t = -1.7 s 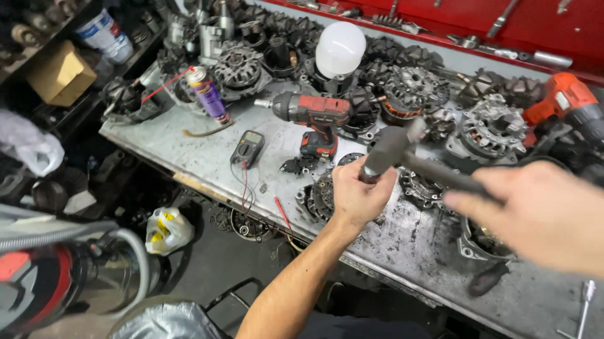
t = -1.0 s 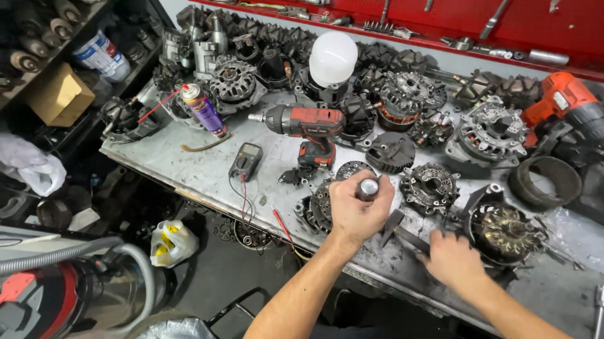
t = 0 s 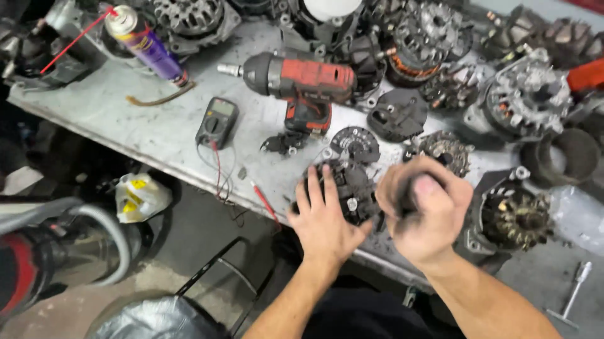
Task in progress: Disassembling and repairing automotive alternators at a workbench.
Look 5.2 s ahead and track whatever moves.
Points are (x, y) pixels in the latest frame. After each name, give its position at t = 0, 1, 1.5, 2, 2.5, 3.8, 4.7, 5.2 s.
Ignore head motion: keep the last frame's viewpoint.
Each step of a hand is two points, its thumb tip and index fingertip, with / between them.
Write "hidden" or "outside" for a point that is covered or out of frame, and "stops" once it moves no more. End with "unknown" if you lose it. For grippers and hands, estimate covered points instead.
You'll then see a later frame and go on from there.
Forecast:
hammer with dark handle: hidden (412, 226) (412, 226) (412, 226) (412, 226) (401, 220) (580, 181) outside
red-handled screwdriver with metal cap: (401, 202) (409, 220) (411, 210) (415, 172) (414, 158) (413, 218) (414, 218) (415, 225)
left hand: (371, 225)/(326, 167) (370, 221)/(319, 170) (379, 234)/(350, 169) (377, 215)/(347, 166) (377, 215)/(353, 163) (447, 225)/(423, 237) (447, 233)/(425, 247) (436, 247)/(411, 254)
right hand: (421, 176)/(398, 199) (415, 228)/(451, 208) (429, 194)/(416, 175) (455, 163)/(429, 196) (451, 140)/(444, 178) (435, 247)/(435, 237) (594, 284)/(569, 286) outside

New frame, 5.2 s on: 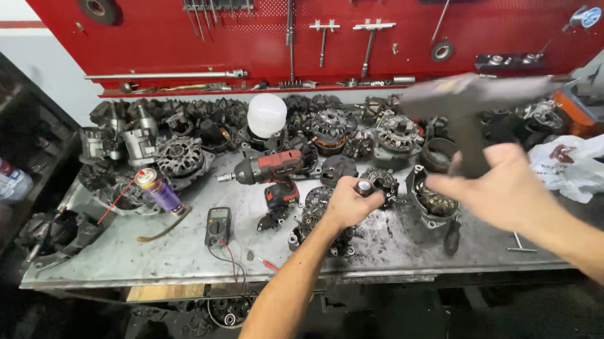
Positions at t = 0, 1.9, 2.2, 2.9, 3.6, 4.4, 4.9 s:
hammer with dark handle: (469, 132) (456, 130) (411, 192) (499, 119) (399, 236) hidden hidden
red-handled screwdriver with metal cap: (361, 192) (361, 193) (361, 194) (362, 188) (362, 196) (359, 181) (347, 172)
left hand: (377, 197)/(368, 208) (375, 191)/(367, 202) (379, 188)/(373, 196) (379, 186)/(372, 196) (379, 190)/(371, 201) (340, 250)/(323, 198) (346, 245)/(318, 199)
right hand: (437, 183)/(453, 194) (460, 186)/(459, 181) (444, 226)/(449, 229) (468, 178)/(471, 180) (403, 247)/(417, 250) (378, 164)/(370, 193) (358, 166)/(349, 169)

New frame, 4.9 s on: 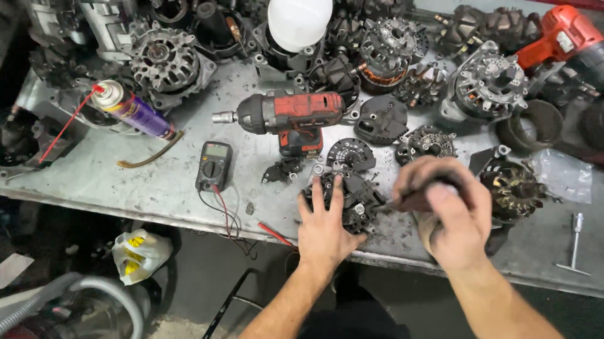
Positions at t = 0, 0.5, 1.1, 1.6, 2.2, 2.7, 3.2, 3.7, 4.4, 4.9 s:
red-handled screwdriver with metal cap: (411, 202) (414, 216) (448, 234) (433, 230) (438, 202) (517, 274) hidden hidden (486, 256) (478, 260)
right hand: (437, 201)/(415, 195) (454, 243)/(446, 256) (516, 242)/(490, 253) (491, 258)/(481, 262) (521, 165)/(488, 199) (568, 305)/(584, 323) unknown

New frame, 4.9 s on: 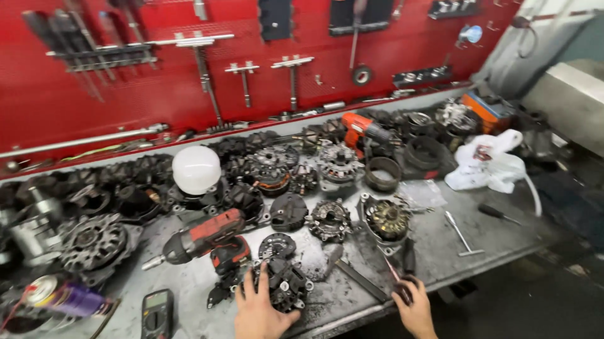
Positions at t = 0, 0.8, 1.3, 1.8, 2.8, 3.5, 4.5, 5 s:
red-handled screwdriver with metal cap: (398, 281) hidden hidden hidden hidden (388, 286) stops
red metal tool case: hidden hidden hidden hidden (316, 336) outside outside outside
right hand: (394, 296)/(397, 285) (378, 212)/(376, 202) outside outside unknown

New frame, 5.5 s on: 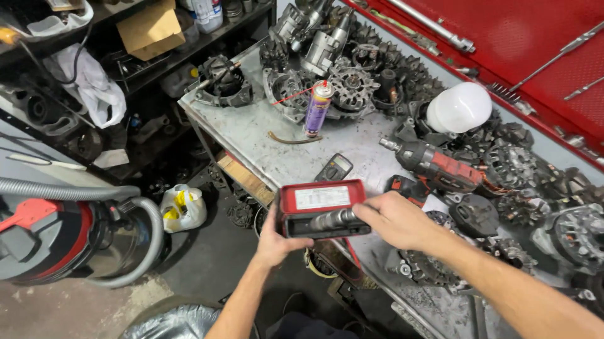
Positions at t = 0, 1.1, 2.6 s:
red metal tool case: (325, 211) (286, 161) (369, 192)
silver manual impact driver: (340, 218) (460, 308) (499, 261)
left hand: (317, 247)/(283, 193) (283, 182)/(248, 172) (535, 267)/(515, 268)
right hand: (356, 212)/(372, 230) (471, 310)/(471, 319) (471, 296)/(478, 288)

